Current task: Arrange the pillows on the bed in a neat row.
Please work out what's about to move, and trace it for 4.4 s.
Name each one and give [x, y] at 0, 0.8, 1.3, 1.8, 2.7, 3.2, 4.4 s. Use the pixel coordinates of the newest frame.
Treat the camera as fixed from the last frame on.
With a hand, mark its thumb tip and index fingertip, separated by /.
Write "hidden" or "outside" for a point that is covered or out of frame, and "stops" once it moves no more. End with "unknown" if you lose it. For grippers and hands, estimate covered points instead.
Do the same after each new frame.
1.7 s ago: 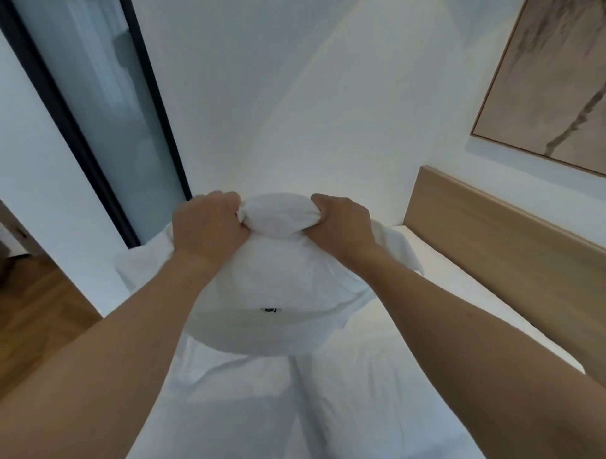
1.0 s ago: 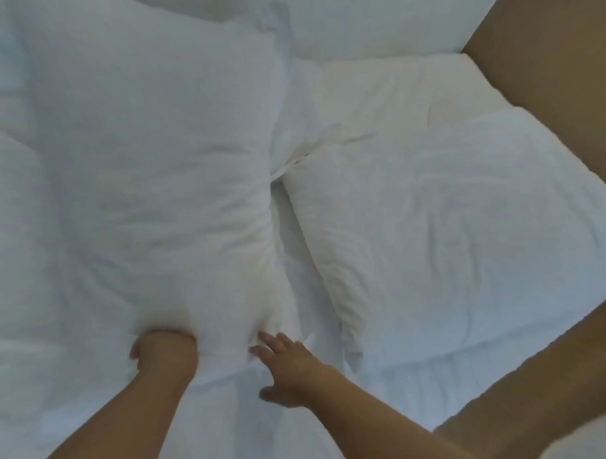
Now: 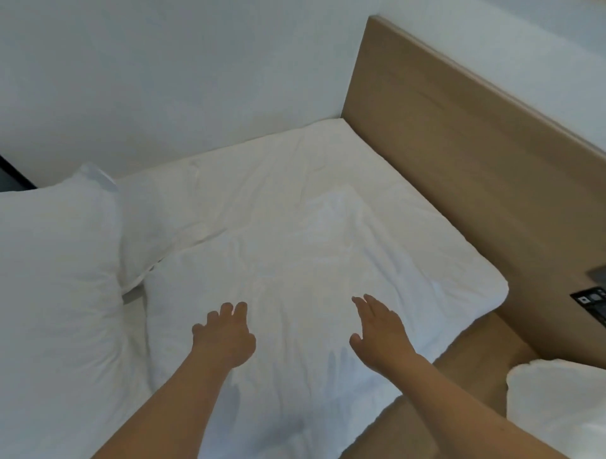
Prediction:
white pillow: [294, 317] [294, 317] [294, 317] [294, 317] [302, 301] [305, 305] [296, 291]
left hand: [243, 331]/[244, 305] [358, 299]/[336, 285] [346, 310]/[332, 291] [337, 410]/[327, 373] [289, 365]/[284, 351] [290, 361]/[289, 339] [292, 346]/[290, 336]
right hand: [354, 328]/[356, 292] [403, 291]/[392, 273] [374, 301]/[372, 281] [377, 394]/[362, 362] [358, 334]/[352, 320] [360, 333]/[353, 313] [344, 325]/[342, 309]

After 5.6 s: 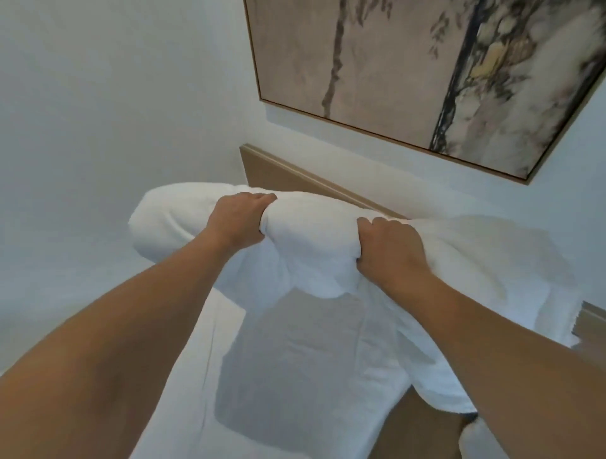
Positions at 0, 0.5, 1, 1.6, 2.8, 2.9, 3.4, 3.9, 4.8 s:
white pillow: outside outside outside outside outside outside outside outside [297, 293]
white pillow: [331, 251] [322, 323] stops
left hand: [265, 224]/[271, 209] [273, 349]/[285, 339] [298, 317]/[303, 305] [230, 350]/[227, 332] outside outside outside outside [272, 297]/[281, 284]
right hand: [364, 244]/[363, 233] [326, 370]/[337, 349] [339, 335]/[346, 316] [266, 358]/[265, 335] outside outside outside [66, 442]/[60, 445] [311, 301]/[319, 283]

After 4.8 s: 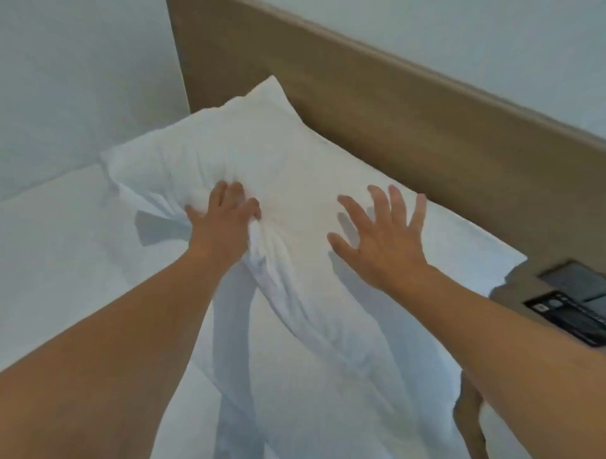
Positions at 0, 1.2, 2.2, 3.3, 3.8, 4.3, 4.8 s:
white pillow: [308, 213] [306, 205] [199, 304] stops
left hand: [234, 232]/[254, 206] [266, 243]/[254, 225] [18, 454]/[13, 414] outside outside outside unknown
right hand: [334, 232]/[344, 197] [303, 244]/[317, 219] [75, 421]/[75, 378] outside outside outside unknown

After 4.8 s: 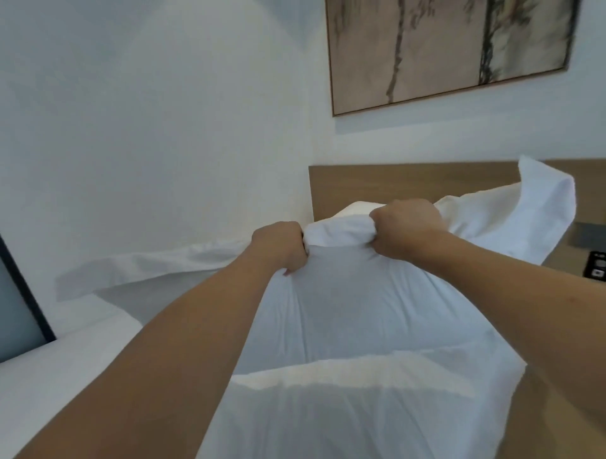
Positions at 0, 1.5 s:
white pillow: [346, 293] [419, 232]
left hand: [287, 268]/[293, 251] [378, 249]/[379, 239]
right hand: [380, 235]/[382, 236] [427, 238]/[433, 220]

